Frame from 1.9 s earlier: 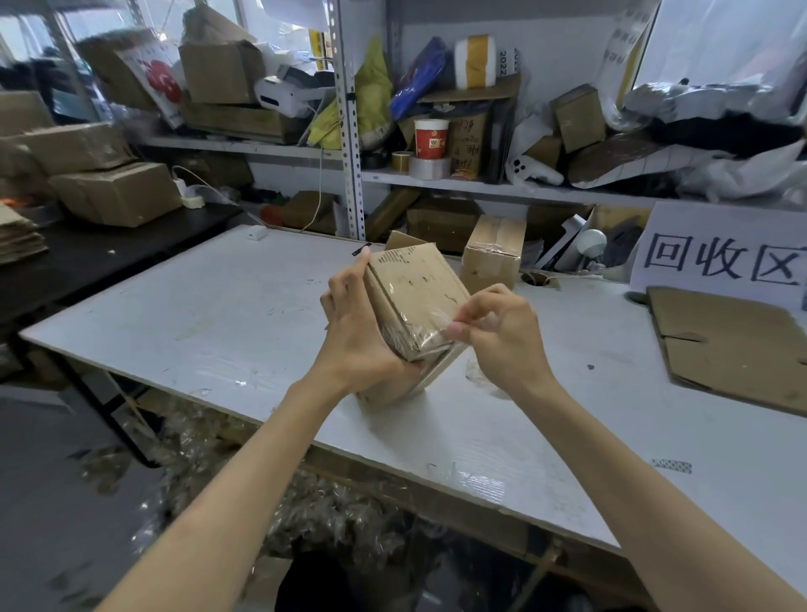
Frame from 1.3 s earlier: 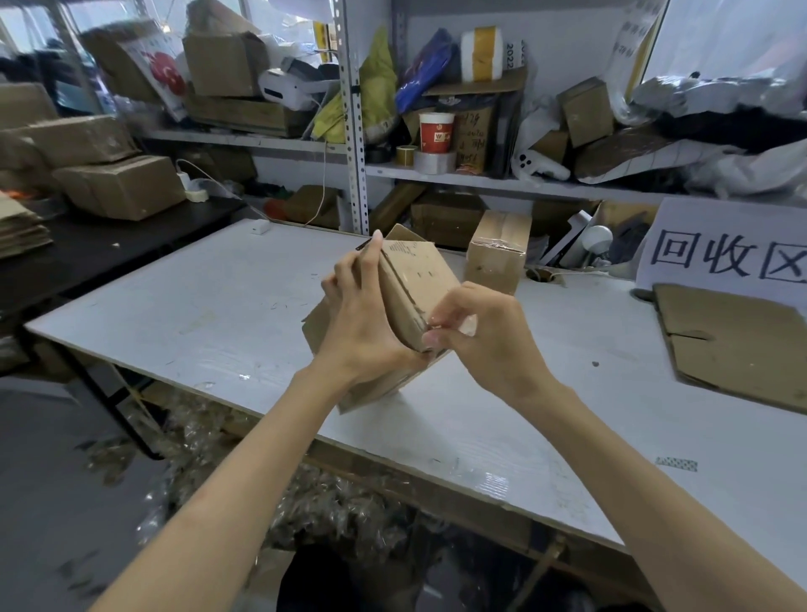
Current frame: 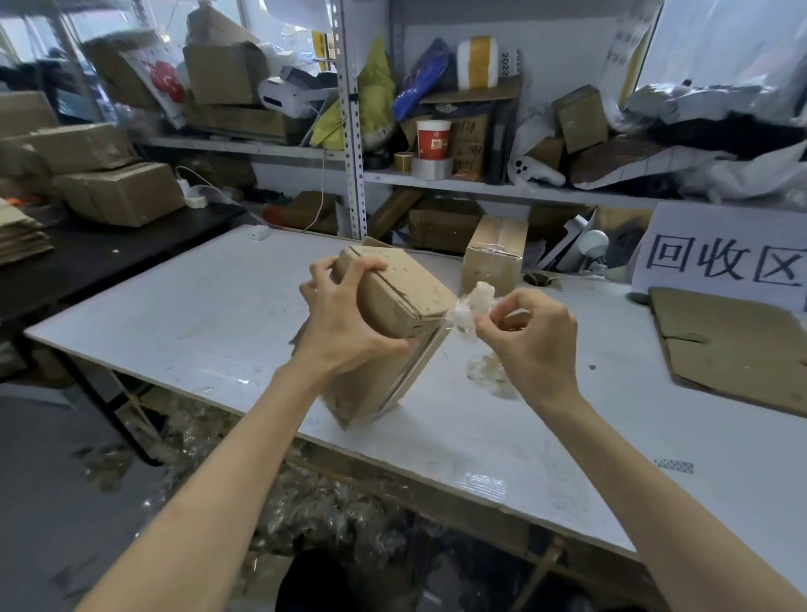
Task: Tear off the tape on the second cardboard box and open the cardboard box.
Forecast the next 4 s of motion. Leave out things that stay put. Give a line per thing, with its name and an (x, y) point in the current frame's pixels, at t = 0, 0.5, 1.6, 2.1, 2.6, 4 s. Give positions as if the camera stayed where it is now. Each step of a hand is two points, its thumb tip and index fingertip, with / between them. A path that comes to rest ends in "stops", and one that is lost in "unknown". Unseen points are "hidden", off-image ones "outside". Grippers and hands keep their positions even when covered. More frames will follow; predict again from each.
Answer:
cardboard box with printed flaps: (381, 333) (383, 333) (387, 352) (406, 346) (413, 350) (407, 331)
crumpled strip of clear tape: (470, 309) (467, 307) (459, 339) (453, 314) (449, 288) (440, 331)
left hand: (415, 333)/(383, 259) (414, 342)/(381, 264) (407, 302)/(365, 260) (408, 302)/(362, 260) (418, 310)/(353, 266) (412, 326)/(365, 282)
right hand: (476, 309)/(490, 317) (453, 317)/(466, 274) (492, 339)/(479, 348) (465, 311)/(469, 293) (434, 311)/(438, 265) (441, 326)/(443, 304)

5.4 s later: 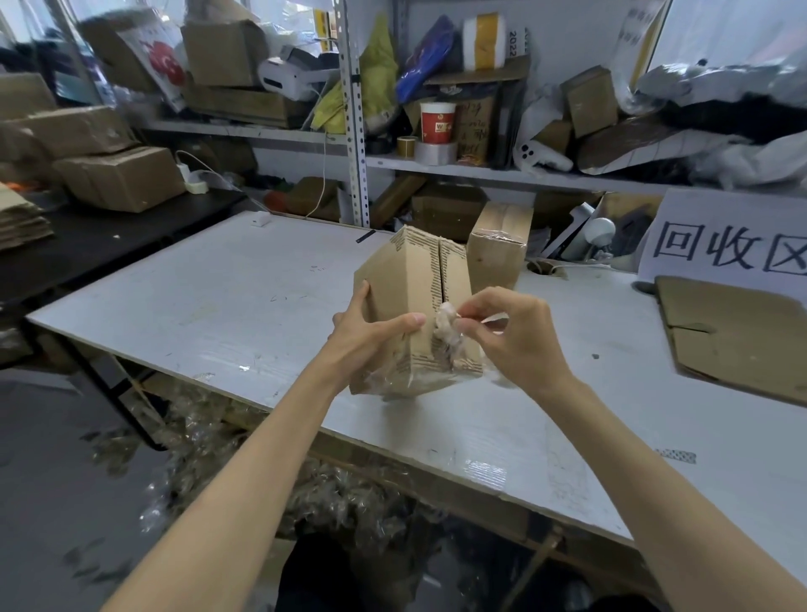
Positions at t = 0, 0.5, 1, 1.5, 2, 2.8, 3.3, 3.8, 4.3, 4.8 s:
cardboard box with printed flaps: (414, 310) (407, 309) (408, 306) (403, 310) (400, 322) (403, 338) stops
crumpled strip of clear tape: (448, 328) (454, 344) (470, 356) (456, 369) (451, 357) (459, 333) (460, 334) (532, 319) (506, 326) (490, 360)
left hand: (426, 319)/(372, 279) (424, 314)/(361, 279) (444, 313)/(363, 275) (442, 310)/(360, 285) (421, 297)/(363, 300) (414, 317)/(393, 305) (416, 318)/(367, 285) (402, 319)/(353, 283) stops
right hand: (457, 326)/(460, 316) (460, 353)/(455, 339) (441, 359)/(452, 311) (446, 375)/(459, 368) (457, 347)/(468, 348) (453, 344)/(470, 319) (464, 338)/(467, 312) (519, 320)/(542, 306) (517, 336)/(510, 324) (509, 346)/(516, 361)

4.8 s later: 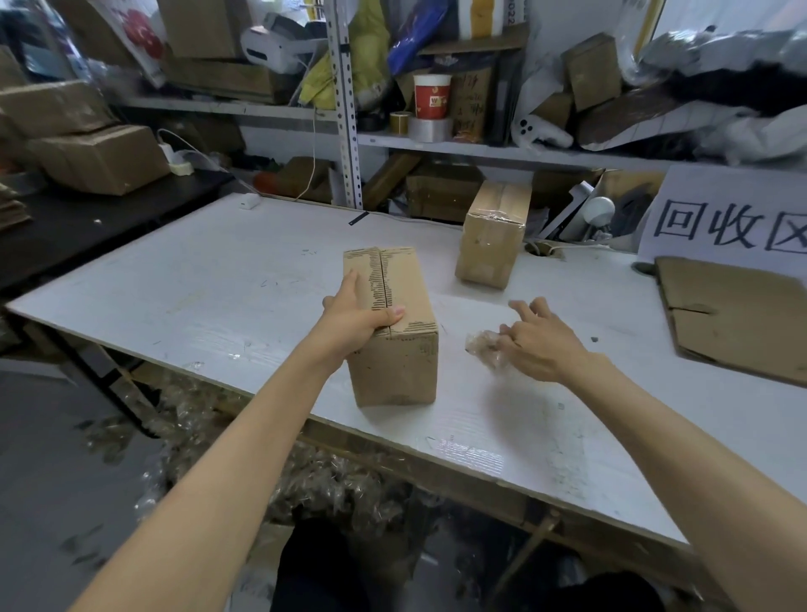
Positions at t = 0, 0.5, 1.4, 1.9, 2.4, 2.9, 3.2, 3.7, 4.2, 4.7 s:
cardboard box with printed flaps: (392, 327) (391, 328) (453, 245) (473, 232) (473, 212) (473, 213) (478, 208) (496, 232) (483, 232) (490, 214)
left hand: (402, 304)/(351, 265) (392, 290)/(361, 294) (389, 223)/(389, 196) (428, 238)/(394, 198) (350, 188)/(366, 186) (399, 195)/(374, 178) (421, 265)/(399, 141) (465, 239)/(404, 156) (454, 232)/(386, 206) (404, 162)/(385, 162)
right hand: (507, 330)/(514, 345) (410, 274)/(423, 284) (495, 229)/(549, 190) (540, 239)/(557, 192) (547, 229)/(573, 205) (561, 186)/(580, 193) (536, 246)/(554, 163) (535, 239)/(590, 205) (570, 225)/(561, 185) (548, 255)/(571, 183)

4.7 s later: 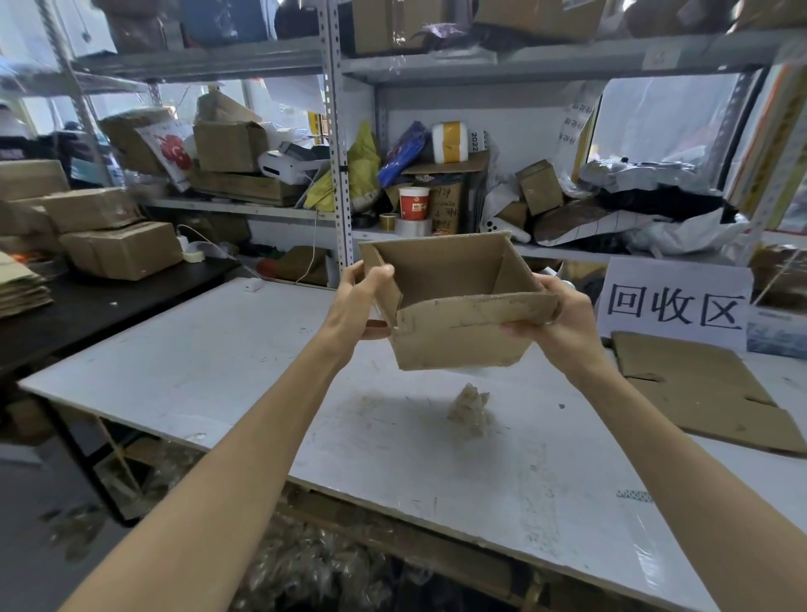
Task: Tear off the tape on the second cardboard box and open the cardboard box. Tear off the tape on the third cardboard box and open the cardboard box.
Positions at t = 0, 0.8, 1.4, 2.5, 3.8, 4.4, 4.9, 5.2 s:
cardboard box with printed flaps: (456, 303) (563, 326) (612, 373) (633, 319) (694, 387) stops
plain taped cardboard box: (462, 319) (462, 319) (462, 319) (462, 319) (462, 319) (462, 319) (469, 316) (480, 301)
left hand: (390, 266)/(375, 264) (485, 292)/(433, 272) (600, 368)/(532, 317) (605, 324)/(620, 320) (652, 395)/(630, 374) (520, 351)/(527, 338) (477, 292)/(466, 275) (474, 326)/(455, 292)
right hand: (502, 334)/(514, 280) (646, 310)/(665, 306) (685, 370)/(701, 336) (699, 356)/(725, 386) (732, 402)/(764, 383) (576, 363)/(584, 351) (483, 289)/(500, 300) (468, 310)/(495, 298)

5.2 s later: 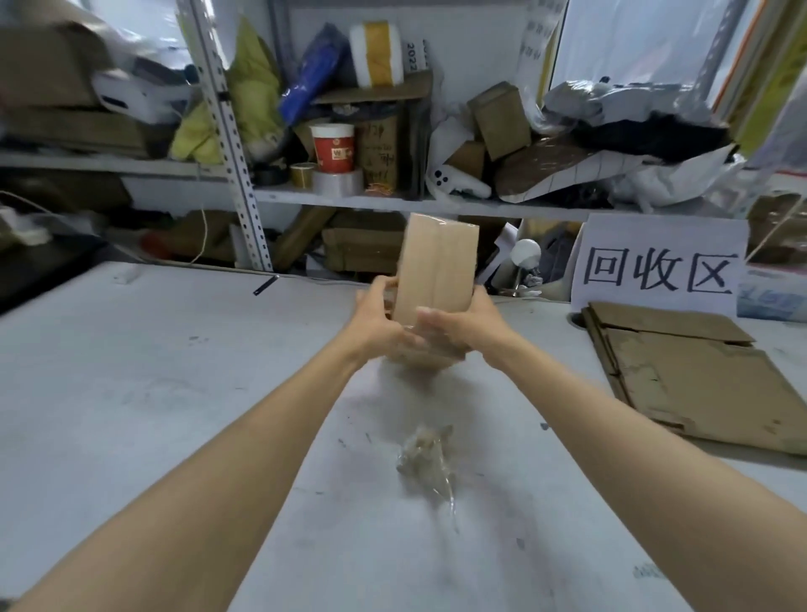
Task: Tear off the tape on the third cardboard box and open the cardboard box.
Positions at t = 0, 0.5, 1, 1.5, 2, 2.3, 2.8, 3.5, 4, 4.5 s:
plain taped cardboard box: (432, 288) (320, 394) (257, 495) (277, 488) (262, 459) (259, 467) (290, 444) (291, 421) (292, 426) (308, 431)
strip of clear packing tape: hidden hidden (314, 493) (317, 510) (301, 477) (315, 493) (352, 486) (370, 476) (368, 447) (387, 471)
left hand: (426, 337)/(397, 283) (329, 436)/(195, 255) (315, 578)/(210, 358) (324, 573)/(243, 355) (306, 520)/(217, 327) (308, 541)/(223, 336) (335, 510)/(250, 330) (374, 493)/(250, 343) (385, 479)/(260, 331) (370, 464)/(243, 324)
right hand: (416, 313)/(453, 287) (314, 536)/(357, 395) (326, 508)/(313, 489) (330, 511)/(327, 520) (315, 480)/(311, 462) (328, 491)/(328, 500) (353, 492)/(362, 449) (353, 490)/(385, 435) (346, 458)/(379, 400) (429, 474)/(411, 499)

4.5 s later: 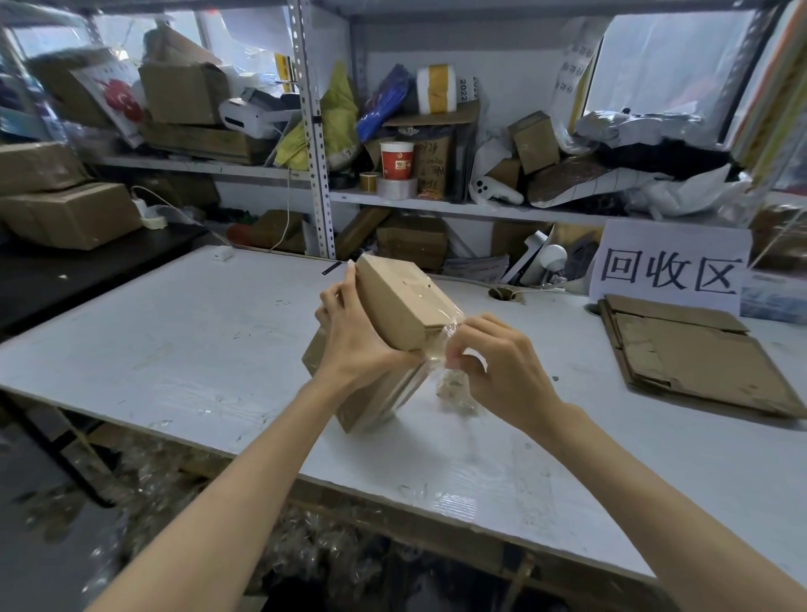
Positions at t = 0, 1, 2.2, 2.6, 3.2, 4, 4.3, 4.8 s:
plain taped cardboard box: (383, 341) (403, 342) (405, 336) (393, 334) (408, 333) (381, 330) (382, 329) (391, 323)
strip of clear packing tape: (441, 346) (436, 359) (444, 365) (439, 362) (453, 378) (429, 357) (433, 356) (440, 351)
left hand: (428, 350)/(354, 259) (423, 328)/(372, 270) (427, 324)/(366, 278) (421, 335)/(376, 259) (463, 365)/(438, 284) (422, 340)/(355, 241) (428, 335)/(355, 244) (428, 330)/(376, 241)
right hand: (467, 353)/(456, 359) (449, 335)/(456, 328) (449, 324)/(472, 281) (438, 330)/(446, 305) (447, 374)/(454, 342) (415, 354)/(440, 304) (427, 343)/(442, 308) (434, 337)/(448, 334)

